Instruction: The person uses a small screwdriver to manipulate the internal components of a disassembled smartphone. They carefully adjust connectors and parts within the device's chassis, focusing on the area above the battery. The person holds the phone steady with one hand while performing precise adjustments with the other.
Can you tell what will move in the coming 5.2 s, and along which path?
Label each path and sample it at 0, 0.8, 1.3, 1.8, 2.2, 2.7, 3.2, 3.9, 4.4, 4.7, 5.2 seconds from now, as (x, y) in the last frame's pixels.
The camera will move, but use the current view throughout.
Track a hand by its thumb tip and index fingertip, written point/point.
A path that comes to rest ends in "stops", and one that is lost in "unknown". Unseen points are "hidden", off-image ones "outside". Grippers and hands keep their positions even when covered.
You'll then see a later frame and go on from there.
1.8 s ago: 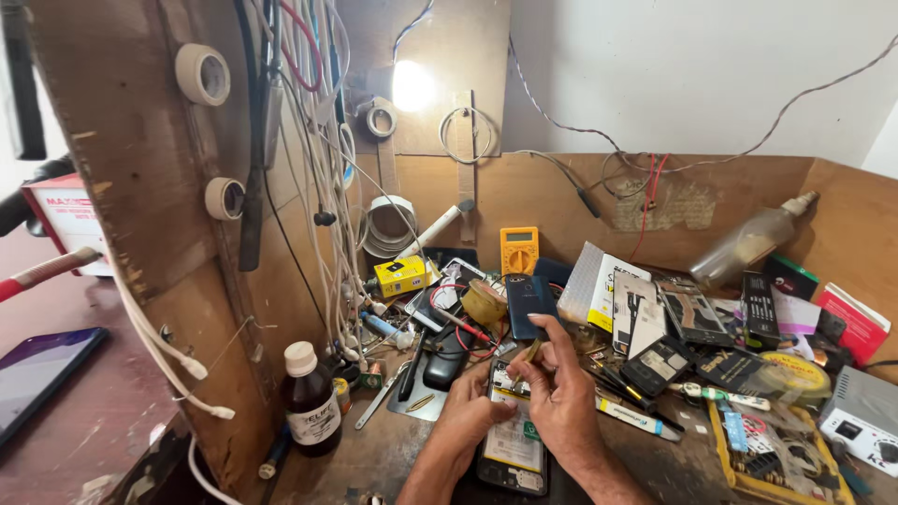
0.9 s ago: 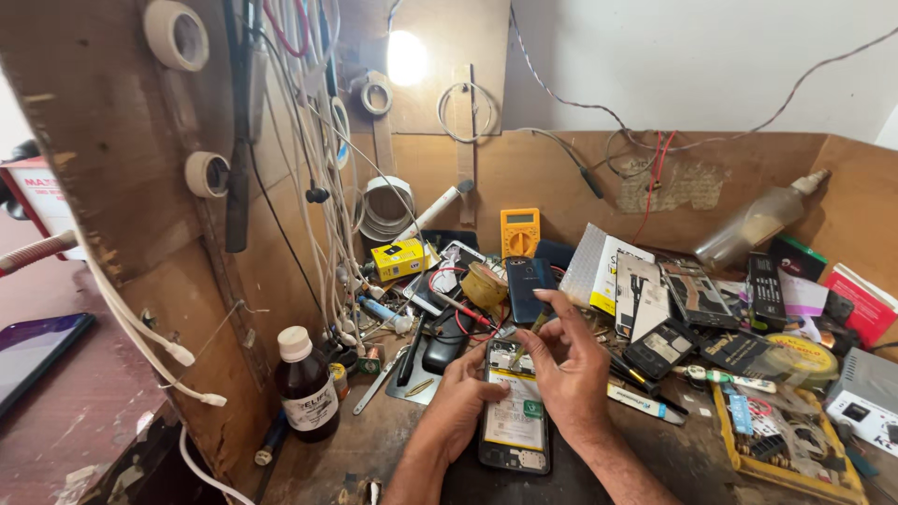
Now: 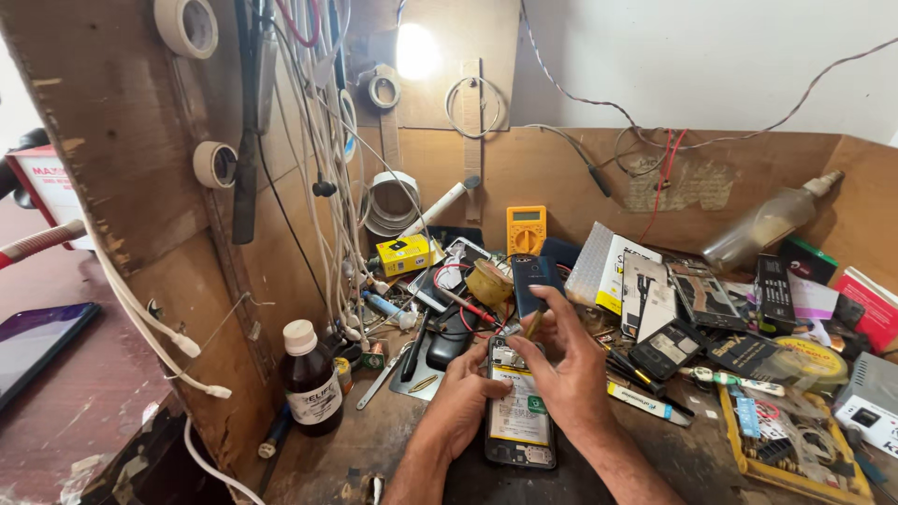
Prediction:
opened smartphone with exposed battery: (521, 405) (521, 409) (521, 407) (522, 409) (534, 409) (547, 399) (548, 396) (556, 399) stops
small yellow screwdriver: (530, 330) (529, 336) (533, 334) (530, 337) (540, 324) (553, 315) (555, 330) (563, 330) (576, 320) (581, 311) (561, 352)
left hand: (508, 387)/(514, 340) (513, 390)/(520, 344) (513, 392)/(520, 345) (513, 391)/(524, 349) (528, 376)/(538, 352) (536, 374)/(540, 345) (535, 368)/(537, 326) stops
right hand: (511, 342)/(533, 291) (516, 337)/(531, 295) (529, 327)/(538, 287) (534, 333)/(537, 291) (535, 318)/(534, 281) (535, 320)/(550, 282) (546, 309)/(553, 276) (558, 315)/(566, 278) (576, 314)/(592, 270) (574, 321)/(579, 300) (552, 361)/(564, 354)

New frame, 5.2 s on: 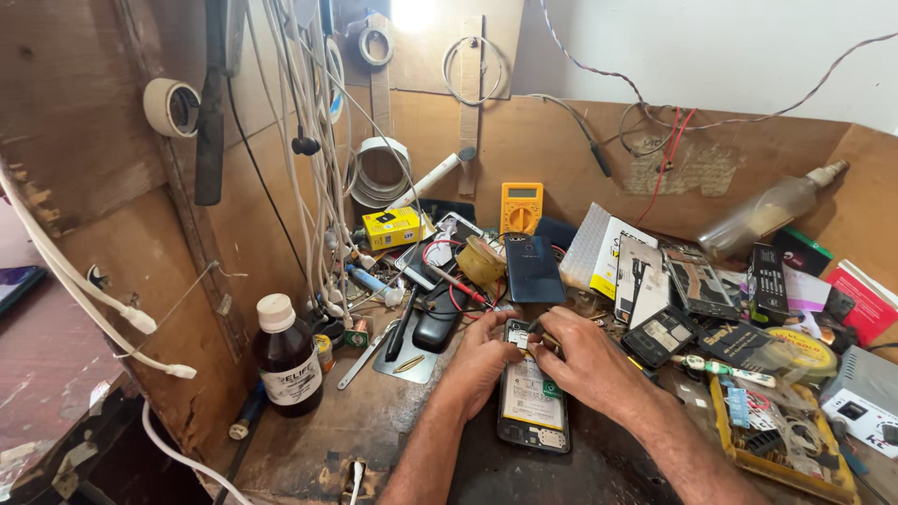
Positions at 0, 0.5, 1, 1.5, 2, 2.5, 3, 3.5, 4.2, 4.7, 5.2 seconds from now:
small yellow screwdriver: (544, 338) (537, 338) (552, 340) (541, 340) (558, 345) (573, 349) (587, 327) (564, 300) (529, 303) (510, 299) (515, 296)
left hand: (520, 353)/(518, 313) (520, 355)/(520, 315) (519, 356)/(520, 316) (517, 354)/(519, 314) (522, 355)/(519, 316) (512, 358)/(511, 314) (505, 359)/(504, 320) (510, 347)/(516, 330) stops
right hand: (535, 347)/(547, 340) (536, 349)/(544, 339) (540, 346)/(549, 342) (536, 350)/(535, 331) (534, 351)/(540, 338) (560, 352)/(567, 344) (577, 340)/(579, 325) (561, 293)/(565, 280) (522, 307)/(542, 265) (495, 306)/(515, 253) (497, 310)/(517, 258)

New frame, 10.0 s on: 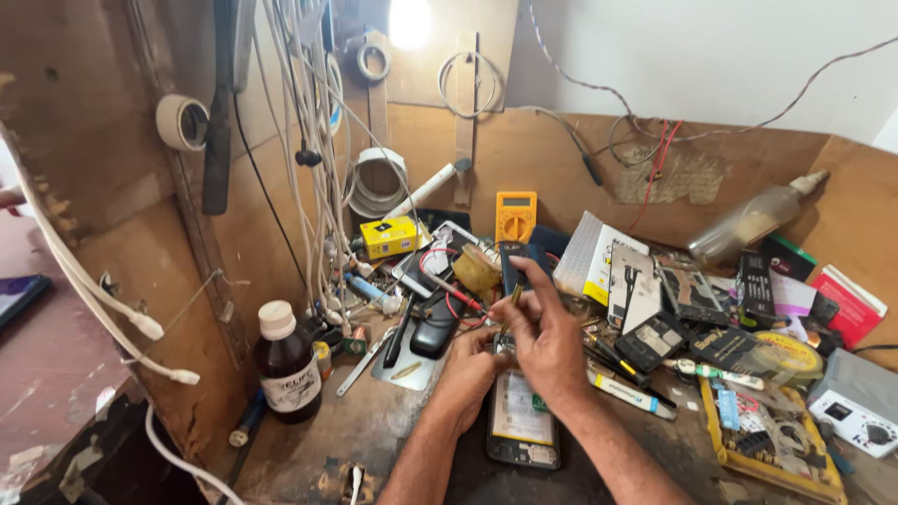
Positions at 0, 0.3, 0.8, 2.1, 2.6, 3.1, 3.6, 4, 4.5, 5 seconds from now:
small yellow screwdriver: (514, 299) (513, 304) (519, 308) (511, 302) (513, 310) (513, 308) (532, 297) (520, 317) (516, 326) (506, 321)
right hand: (500, 308)/(514, 262) (501, 309)/(513, 265) (509, 302)/(514, 262) (509, 301)/(513, 261) (506, 298)/(515, 263) (516, 292)/(514, 253) (532, 290)/(545, 247) (508, 320)/(517, 318) (506, 336)/(521, 329) (511, 336)/(510, 328)

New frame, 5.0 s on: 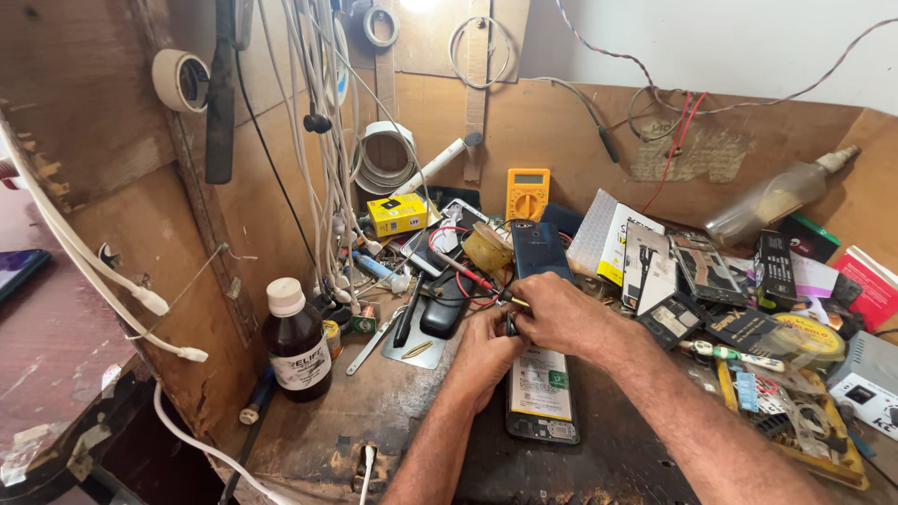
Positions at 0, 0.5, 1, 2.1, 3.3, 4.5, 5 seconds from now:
opened smartphone with exposed battery: (540, 380) (541, 384) (538, 381) hidden (495, 358) (521, 350) (532, 353)
small yellow screwdriver: (516, 300) (534, 308) (597, 319) (592, 329) (571, 326) hidden (587, 276)
left hand: (528, 339)/(535, 321) (532, 347)/(537, 325) (530, 340)/(532, 323) (524, 324)/(528, 324) (490, 330)/(498, 318) (510, 317)/(515, 312) (523, 320)/(532, 308)
right hand: (522, 315)/(520, 307) (529, 318)/(534, 314) (576, 318)/(581, 323) (574, 315)/(586, 313) (547, 340)/(573, 333) (551, 295)/(555, 279) (565, 291)/(584, 277)

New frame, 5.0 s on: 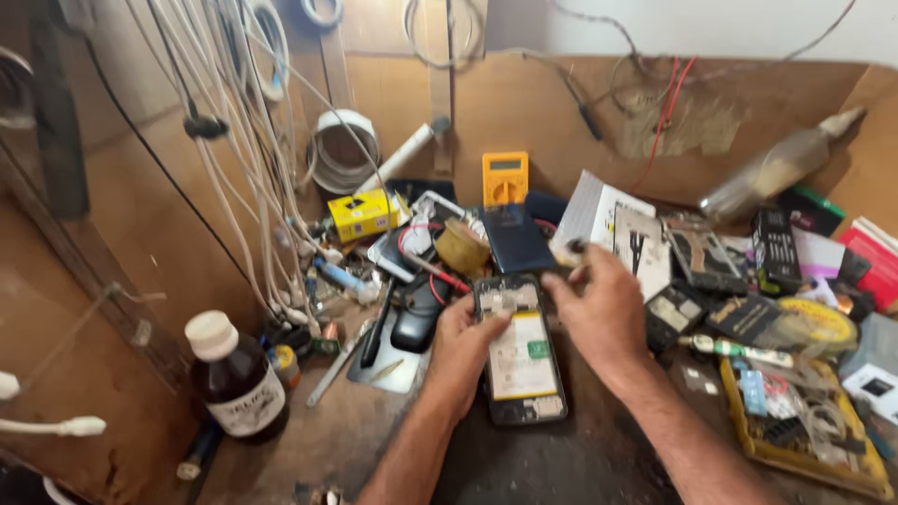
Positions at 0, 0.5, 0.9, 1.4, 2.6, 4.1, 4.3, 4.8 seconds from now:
opened smartphone with exposed battery: (519, 351) (520, 344) (515, 334) (515, 331) (521, 333) (524, 337) (521, 339) (524, 347)
small yellow screwdriver: (574, 264) (616, 277) (608, 279) (579, 293) (568, 313) (610, 359) (603, 350) (584, 329)
left hand: (507, 316)/(516, 302) (508, 332)/(507, 284) (503, 321)/(499, 272) (501, 319)/(497, 269) (507, 321)/(508, 275) (512, 326)/(512, 279) (507, 323)/(508, 280) (515, 326)/(522, 302)
right hand: (551, 282)/(571, 265) (599, 277)/(591, 289) (589, 280)/(583, 276) (565, 301)/(571, 308) (573, 325)/(592, 307) (537, 289)/(530, 266) (530, 287)/(526, 264) (581, 316)/(596, 306)

